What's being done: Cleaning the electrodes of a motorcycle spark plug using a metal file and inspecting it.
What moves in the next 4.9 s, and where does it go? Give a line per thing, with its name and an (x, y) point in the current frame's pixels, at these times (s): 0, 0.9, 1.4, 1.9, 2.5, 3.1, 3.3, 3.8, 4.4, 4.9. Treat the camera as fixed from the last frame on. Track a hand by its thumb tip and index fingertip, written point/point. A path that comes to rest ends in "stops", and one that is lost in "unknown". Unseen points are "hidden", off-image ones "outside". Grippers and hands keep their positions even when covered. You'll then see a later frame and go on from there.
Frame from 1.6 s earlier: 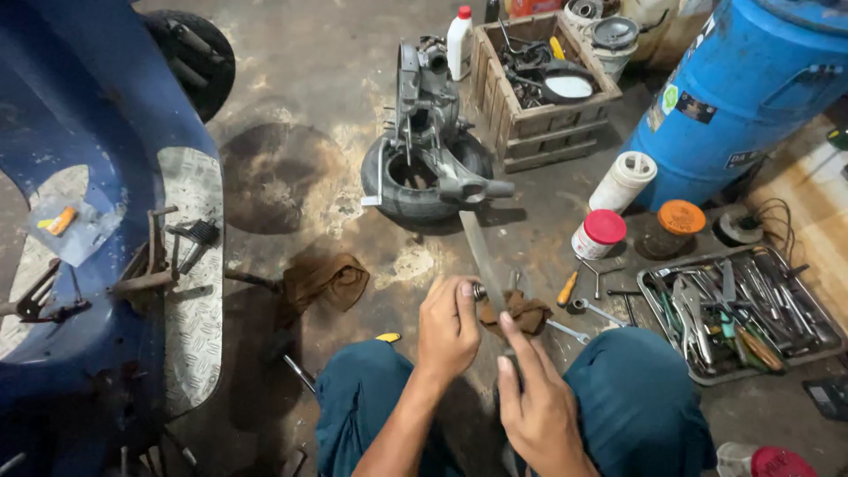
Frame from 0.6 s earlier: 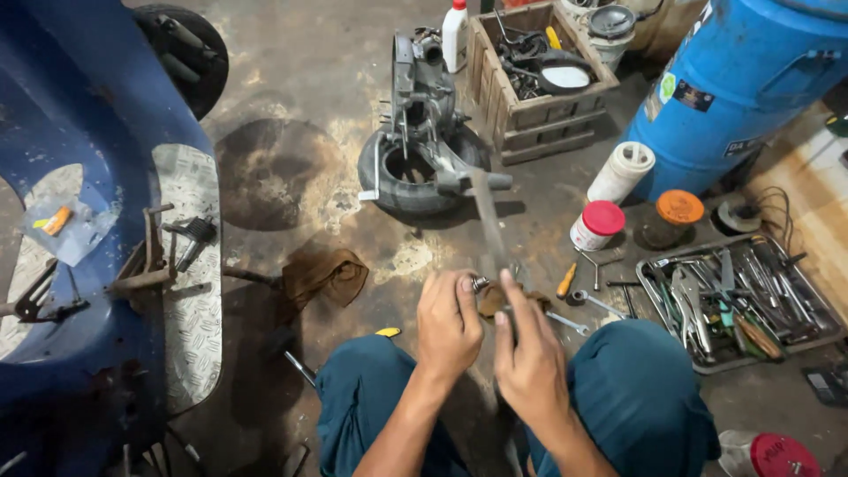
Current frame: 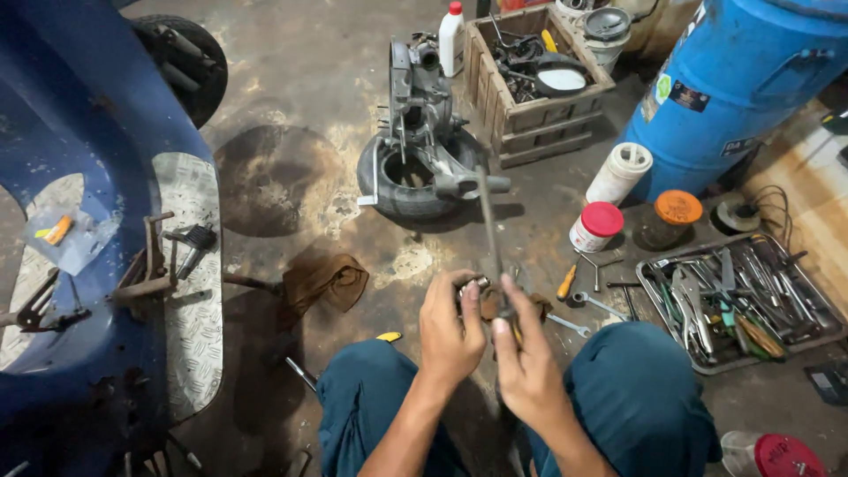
spark plug: (477, 286) (481, 296) (472, 291) (478, 296) (481, 299) (481, 297) (486, 304) (480, 303) stops
flat metal file with yellow-black handle: (497, 258) (503, 273) (504, 306) (507, 271) (506, 273) (505, 272) (512, 271) (505, 286) stops
left hand: (474, 290)/(475, 277) (486, 300)/(484, 286) (476, 292)/(475, 280) (484, 302)/(486, 286) (490, 303)/(488, 291) (487, 300)/(485, 288) (493, 309)/(491, 295) (487, 304)/(483, 294) stops
right hand: (498, 330)/(505, 284) (505, 344)/(513, 298) (508, 382)/(515, 333) (512, 348)/(516, 299) (510, 346)/(515, 297) (508, 352)/(513, 305) (514, 354)/(522, 309) (507, 366)/(511, 321) (508, 368)/(516, 322) (515, 373)/(516, 325)

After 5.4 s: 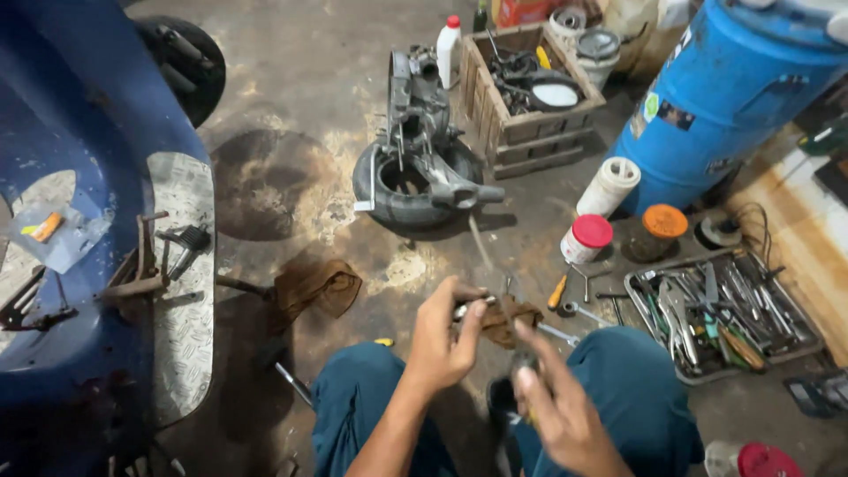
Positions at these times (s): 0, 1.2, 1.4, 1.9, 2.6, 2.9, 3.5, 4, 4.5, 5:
spark plug: (473, 306) (463, 280) (456, 275) (457, 277) (459, 276) (458, 280) (459, 284) (458, 288) (479, 302) (483, 307)
flat metal file with yellow-black handle: (501, 291) (491, 255) (476, 263) (474, 267) (463, 256) (468, 263) (490, 245) (500, 237) (513, 226) (518, 223)
left hand: (480, 309)/(480, 299) (447, 273)/(467, 272) (444, 271)/(456, 274) (447, 275)/(458, 275) (453, 279)/(457, 271) (455, 282)/(460, 274) (449, 287)/(460, 276) (467, 299)/(459, 273) (491, 315)/(485, 294) (491, 316)/(489, 299)
right hand: (525, 381)/(520, 328) (533, 306)/(510, 262) (522, 311)/(496, 272) (515, 320)/(492, 280) (506, 311)/(484, 270) (507, 313)/(484, 272) (520, 303)/(508, 259) (526, 309)/(514, 258) (515, 306)/(508, 266) (508, 313)/(507, 264)

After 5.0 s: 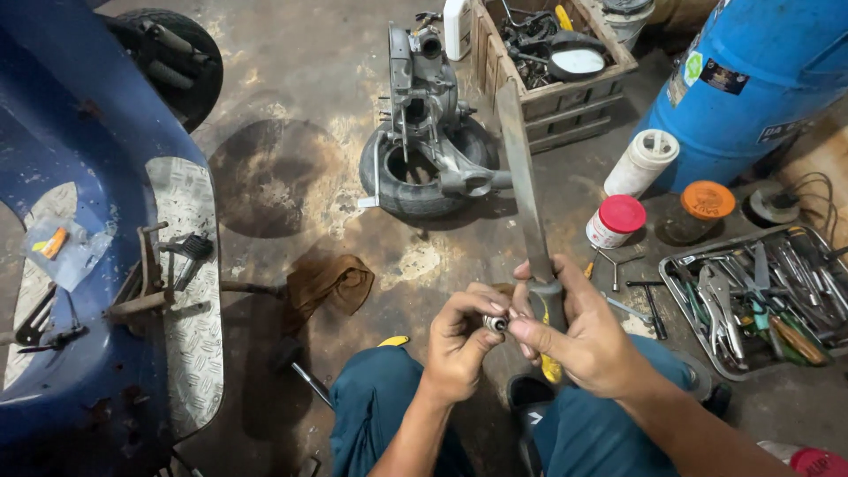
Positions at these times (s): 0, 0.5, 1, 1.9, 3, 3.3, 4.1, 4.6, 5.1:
spark plug: (493, 322) (495, 326) (495, 324) (447, 279) (445, 280) (478, 294) (486, 300) stops
flat metal file with yellow-black handle: (530, 225) (527, 229) (523, 235) (492, 286) (503, 316) (503, 253) (500, 296) (498, 277) (491, 256)
left hand: (503, 333)/(499, 313) (503, 335)/(501, 318) (489, 328)/(513, 320) (435, 283)/(453, 273) (452, 285)/(467, 284) (467, 297)/(485, 287) (480, 301)/(496, 292) (484, 304)/(499, 294) (483, 305)/(502, 298)
right hand: (521, 330)/(519, 273) (517, 338)/(516, 278) (511, 340)/(520, 283) (533, 347)/(515, 302) (538, 387)/(512, 332) (537, 338)/(517, 286) (522, 364)/(505, 313) (518, 352)/(504, 295) (513, 328)/(500, 273)

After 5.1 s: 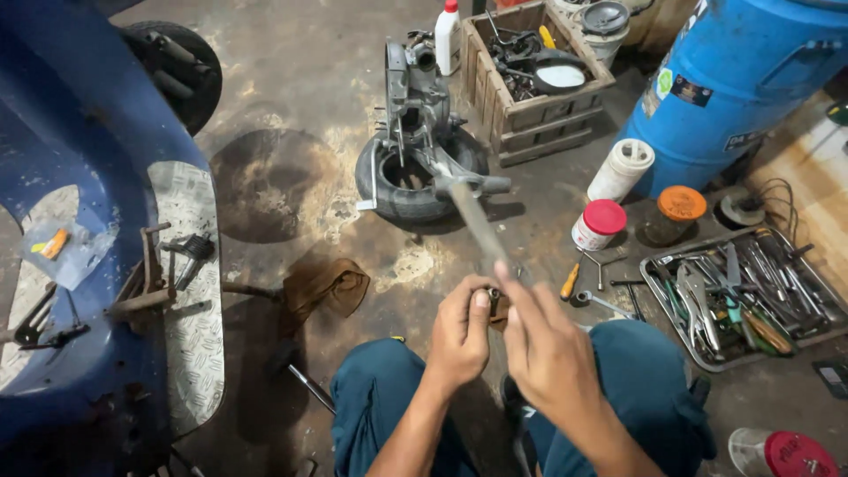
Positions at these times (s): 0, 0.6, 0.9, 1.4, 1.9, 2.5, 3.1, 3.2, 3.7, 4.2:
flat metal file with yellow-black handle: (493, 252) (518, 283) (496, 254) (529, 253) (533, 297) (515, 298) (519, 263) (518, 306) (503, 299) (497, 261)
right hand: (512, 319)/(501, 267) (538, 354)/(528, 302) (517, 323)/(505, 268) (544, 326)/(535, 271) (547, 366)/(537, 314) (530, 364)/(521, 311) (534, 333)/(527, 278) (536, 374)/(524, 325) (519, 369)/(507, 314) (514, 329)/(502, 280)

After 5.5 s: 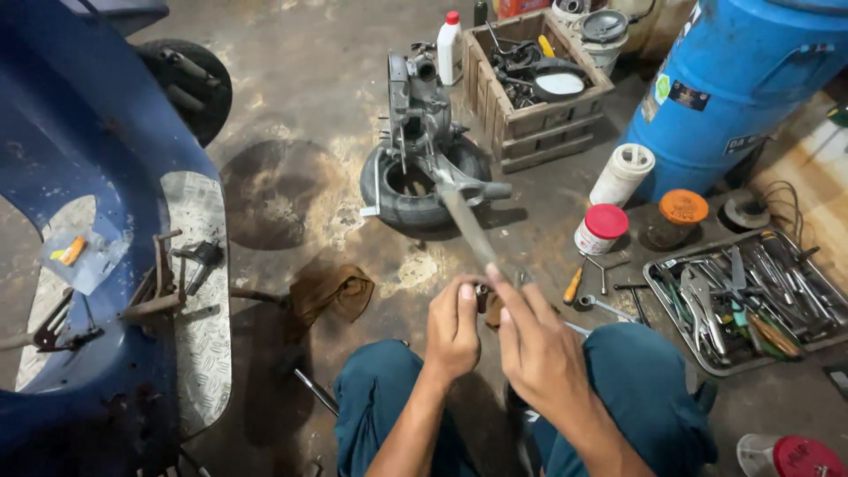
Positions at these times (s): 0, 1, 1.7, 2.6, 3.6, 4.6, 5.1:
flat metal file with yellow-black handle: (485, 256) (501, 301) (504, 260) (514, 290) (543, 257) (504, 278) (502, 283)
left hand: (469, 290)/(491, 288) (463, 286)/(483, 284) (463, 287)/(477, 284) (473, 290)/(480, 291) (482, 302)/(484, 282) (488, 303)/(486, 283) (488, 307)/(485, 289)
right hand: (506, 318)/(492, 269) (516, 362)/(504, 312) (521, 325)/(510, 276) (528, 356)/(519, 303) (548, 323)/(546, 275) (524, 341)/(511, 290) (521, 347)/(508, 297)

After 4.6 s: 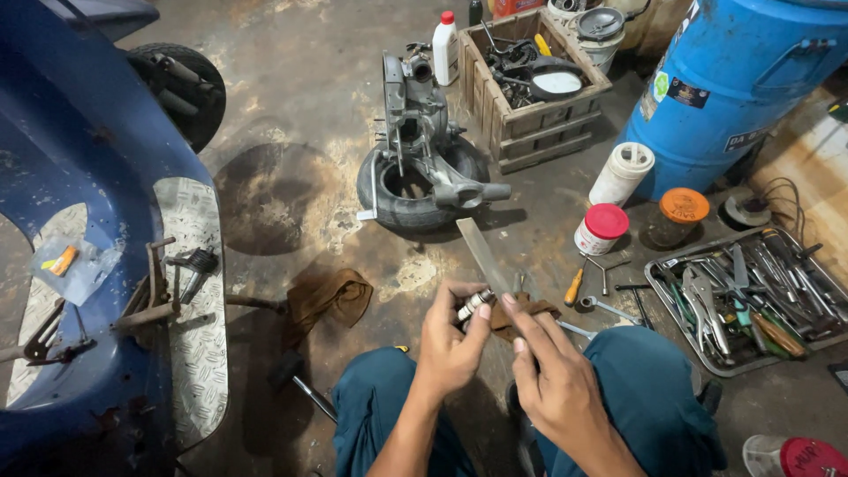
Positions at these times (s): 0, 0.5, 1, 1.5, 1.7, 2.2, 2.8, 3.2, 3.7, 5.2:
spark plug: (474, 303) (472, 308) (473, 306) (477, 307) (477, 304) (479, 307) (481, 303) (494, 314) (492, 310) (485, 310)
flat metal file with yellow-black handle: (500, 286) (497, 292) (501, 296) (499, 271) (503, 292) (510, 307) (502, 300) (515, 293) (516, 292) (512, 309)
left hand: (484, 312)/(482, 291) (484, 316)/(481, 297) (480, 313)/(478, 298) (484, 316)/(484, 298) (484, 314)/(485, 294) (484, 313)/(478, 293) (487, 313)/(477, 292) (501, 322)/(492, 301) (498, 321)/(488, 296) (492, 320)/(485, 299)
right hand: (521, 351)/(507, 299) (518, 357)/(504, 306) (519, 361)/(512, 315) (515, 330)/(503, 286) (519, 357)/(511, 314) (520, 357)/(517, 318) (510, 356)/(508, 322) (518, 349)/(520, 314) (520, 352)/(522, 314) (521, 357)/(514, 325)

